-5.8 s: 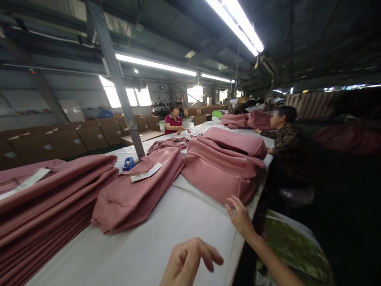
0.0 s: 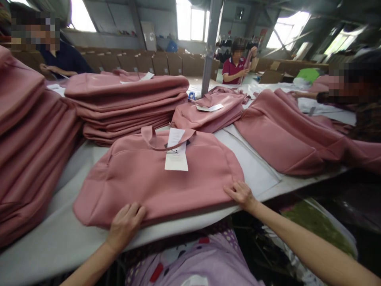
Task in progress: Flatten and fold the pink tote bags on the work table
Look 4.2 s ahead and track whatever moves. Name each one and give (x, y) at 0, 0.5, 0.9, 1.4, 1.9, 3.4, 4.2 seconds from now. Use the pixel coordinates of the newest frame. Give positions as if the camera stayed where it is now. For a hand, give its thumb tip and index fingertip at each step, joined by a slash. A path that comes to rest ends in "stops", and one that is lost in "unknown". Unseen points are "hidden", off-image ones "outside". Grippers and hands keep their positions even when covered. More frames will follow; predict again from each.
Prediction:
pink tote bag with white hang tag: (162, 176) (156, 178) (152, 178) (183, 170) (174, 185) (185, 174) (162, 182)
left hand: (138, 210)/(141, 211) (190, 208)/(197, 188) (189, 210)/(196, 191) (190, 211)/(196, 193) (106, 216)/(86, 192) (118, 239)/(132, 216) (165, 205)/(166, 205)
right hand: (232, 184)/(225, 188) (234, 184)/(223, 175) (214, 163)/(211, 147) (214, 174)/(215, 160) unknown

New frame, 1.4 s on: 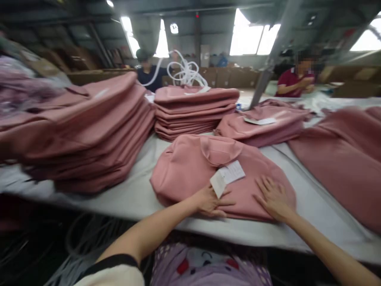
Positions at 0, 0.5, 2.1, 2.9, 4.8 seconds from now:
pink tote bag with white hang tag: (220, 176) (217, 186) (222, 181) (200, 181) (254, 165)
left hand: (224, 218)/(232, 203) (160, 191)/(157, 168) (162, 214)/(174, 200) (202, 201)/(201, 203) (259, 202)/(279, 199)

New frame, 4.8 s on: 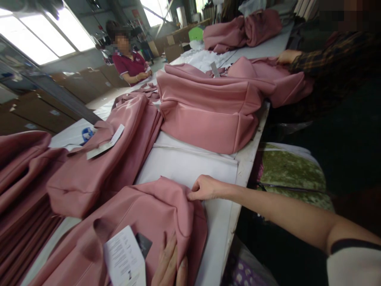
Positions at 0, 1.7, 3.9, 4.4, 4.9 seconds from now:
pink tote bag with white hang tag: (122, 246) (106, 258) (124, 218) (111, 242) (98, 267)
left hand: (179, 260)/(183, 246) (188, 239)/(192, 218) unknown
right hand: (189, 198)/(199, 202) (191, 185)/(199, 192) (191, 193)/(197, 194) unknown

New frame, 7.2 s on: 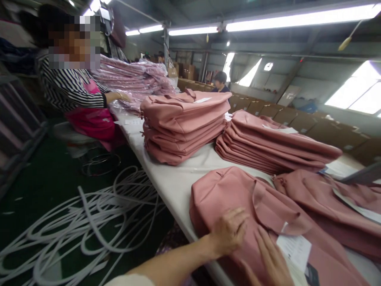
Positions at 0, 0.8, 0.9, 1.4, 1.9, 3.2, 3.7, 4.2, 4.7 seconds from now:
pink tote bag with white hang tag: (265, 234) (257, 217) (255, 215) (259, 218) (265, 242) (255, 235) (257, 247) (262, 239) (251, 238)
left hand: (244, 225)/(249, 216) (201, 196)/(202, 191) (199, 196)/(200, 195) (192, 194)/(199, 195) (224, 217)/(229, 201) (217, 198)/(206, 179) (211, 204)/(204, 182) unknown

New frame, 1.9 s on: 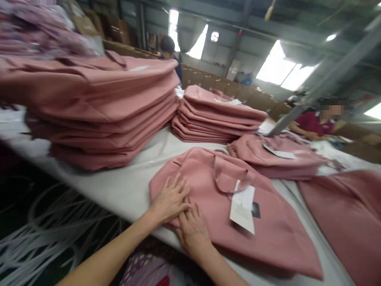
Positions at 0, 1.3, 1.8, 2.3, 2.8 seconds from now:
pink tote bag with white hang tag: (226, 207) (219, 203) (221, 213) (224, 204) (216, 207)
left hand: (190, 202)/(193, 184) (181, 185)/(167, 170) (176, 194)/(163, 176) unknown
right hand: (179, 229)/(179, 207) (287, 224)/(304, 229) (294, 244)/(309, 243) (235, 210)/(235, 198) (214, 208)/(215, 200)

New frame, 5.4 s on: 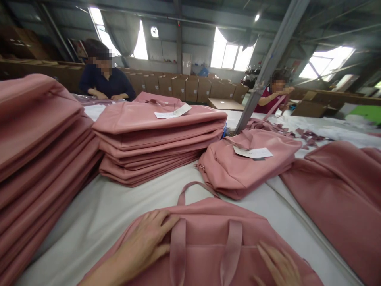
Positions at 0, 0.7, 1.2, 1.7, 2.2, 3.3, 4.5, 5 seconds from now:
pink tote bag with white hang tag: (202, 254) (209, 259) (207, 264) (222, 264) (204, 264) (197, 260) (178, 245) (182, 252)

